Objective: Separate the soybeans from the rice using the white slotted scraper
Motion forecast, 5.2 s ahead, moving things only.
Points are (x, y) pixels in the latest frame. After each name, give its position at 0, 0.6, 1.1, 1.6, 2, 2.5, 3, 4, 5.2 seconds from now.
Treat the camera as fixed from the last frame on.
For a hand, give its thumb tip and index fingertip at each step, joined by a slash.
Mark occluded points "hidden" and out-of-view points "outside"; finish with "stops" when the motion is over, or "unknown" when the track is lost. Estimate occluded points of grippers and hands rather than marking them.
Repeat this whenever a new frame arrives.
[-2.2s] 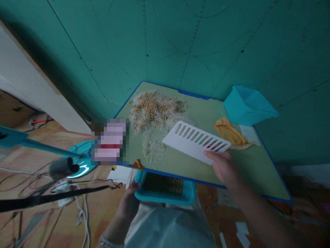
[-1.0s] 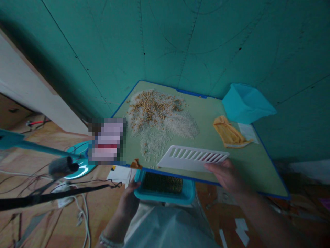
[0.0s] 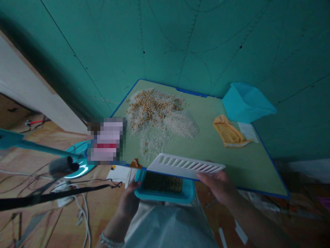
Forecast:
white slotted scraper: (186, 167) (191, 143) (181, 140) (172, 140) (171, 145) (167, 146) (171, 151) (154, 160) (182, 149)
teal plastic bin with beans: (164, 187) (163, 186) (162, 186) (160, 185) (159, 185) (157, 185) (158, 185) (145, 186) (157, 184)
left hand: (142, 181)/(145, 170) (141, 181)/(141, 172) (139, 181)/(142, 174) (136, 182)/(141, 169) (136, 181)/(141, 169) (134, 183)/(138, 169) (133, 182)/(138, 169) (133, 181)/(137, 171) (133, 179)/(135, 168)
right hand: (197, 173)/(193, 171) (198, 153)/(196, 147) (191, 150)/(189, 144) (183, 148)/(180, 143) (183, 153)/(180, 147) (180, 154)/(177, 148) (184, 158)/(180, 153) (159, 176)/(155, 170) (187, 163)/(182, 157)

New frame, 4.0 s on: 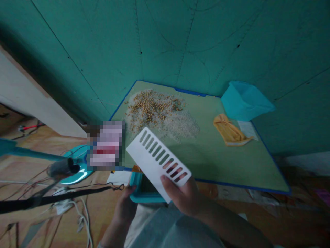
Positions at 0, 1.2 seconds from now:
white slotted scraper: (157, 163) (185, 151)
teal plastic bin with beans: (148, 189) (160, 186)
right hand: (164, 180)/(159, 174) (191, 165)/(186, 158)

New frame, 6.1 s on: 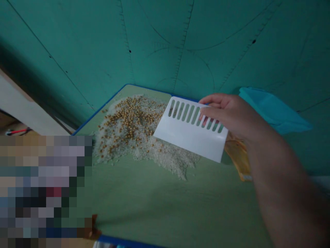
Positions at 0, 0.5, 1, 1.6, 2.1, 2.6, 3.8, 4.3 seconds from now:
white slotted scraper: (192, 128) (186, 135) (183, 134) (178, 148) (173, 148) (168, 154) (153, 212) (148, 228)
right hand: (201, 113)/(196, 109) (193, 119)/(189, 115) (191, 119)/(187, 115) (183, 131)/(178, 127) (178, 132)/(175, 128) (174, 138)/(170, 133) (170, 185)/(166, 183) (162, 225)/(165, 223)

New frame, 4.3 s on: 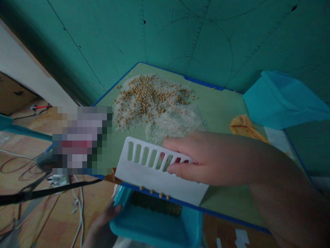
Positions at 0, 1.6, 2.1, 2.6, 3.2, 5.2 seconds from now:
white slotted scraper: (162, 171) (213, 131) (207, 139) (202, 150) (180, 175) (195, 117)
right hand: (174, 169)/(175, 170) (215, 120)/(201, 115) (210, 129)/(196, 122) (204, 141)/(191, 134) (189, 168)/(188, 169) (202, 109)/(198, 104)

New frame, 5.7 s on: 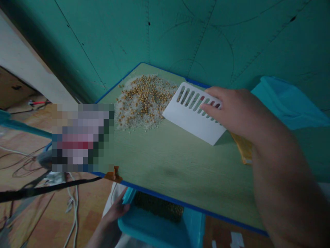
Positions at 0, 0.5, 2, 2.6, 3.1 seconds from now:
white slotted scraper: (196, 112) (195, 110) (184, 105) (173, 118) (172, 121)
right hand: (204, 107)/(203, 99) (202, 105)/(201, 96) (194, 105)/(190, 99) (185, 117)/(179, 114) (185, 120)/(179, 116)

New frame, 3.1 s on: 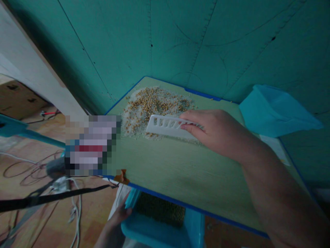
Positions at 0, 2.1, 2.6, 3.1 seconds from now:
white slotted scraper: (173, 127) (162, 139) hidden hidden
right hand: (184, 127)/(178, 123) (177, 140)/(171, 140) unknown

